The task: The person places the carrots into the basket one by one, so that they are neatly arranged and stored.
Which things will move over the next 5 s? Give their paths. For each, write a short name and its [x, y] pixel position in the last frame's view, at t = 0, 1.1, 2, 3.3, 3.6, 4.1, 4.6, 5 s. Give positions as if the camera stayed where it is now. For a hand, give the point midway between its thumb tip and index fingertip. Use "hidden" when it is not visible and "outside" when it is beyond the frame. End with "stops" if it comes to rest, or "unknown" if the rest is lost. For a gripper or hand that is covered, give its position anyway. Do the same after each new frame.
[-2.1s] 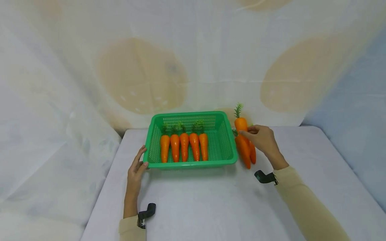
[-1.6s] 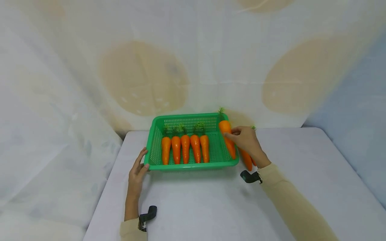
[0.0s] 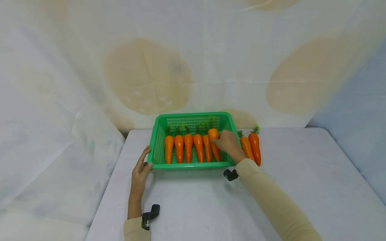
dark orange carrot with green top: [256, 147] [256, 147] [256, 147] [256, 147] [256, 147] [260, 140] [250, 132] [235, 129]
right hand: [216, 142] [217, 144] [247, 131] [258, 144] [257, 143] [261, 136] [251, 128] [235, 125]

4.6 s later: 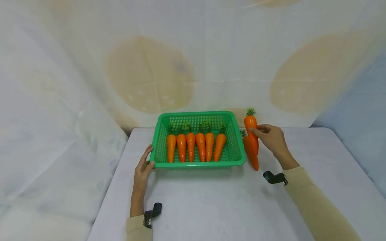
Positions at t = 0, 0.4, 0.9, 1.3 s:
dark orange carrot with green top: [252, 133] [237, 130] [217, 132] [203, 135]
right hand: [254, 128] [238, 125] [218, 128] [205, 130]

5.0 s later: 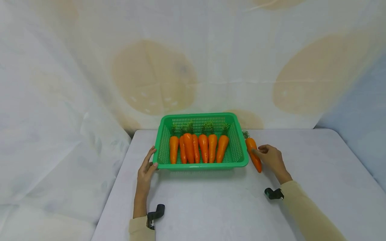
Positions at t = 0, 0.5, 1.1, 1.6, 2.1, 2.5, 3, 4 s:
orange carrot with green top: [254, 153] [255, 154] [259, 147] [254, 139] [240, 134] [227, 135] [216, 138] [203, 142]
right hand: [256, 150] [255, 151] [260, 144] [256, 135] [241, 130] [227, 132] [217, 135] [205, 140]

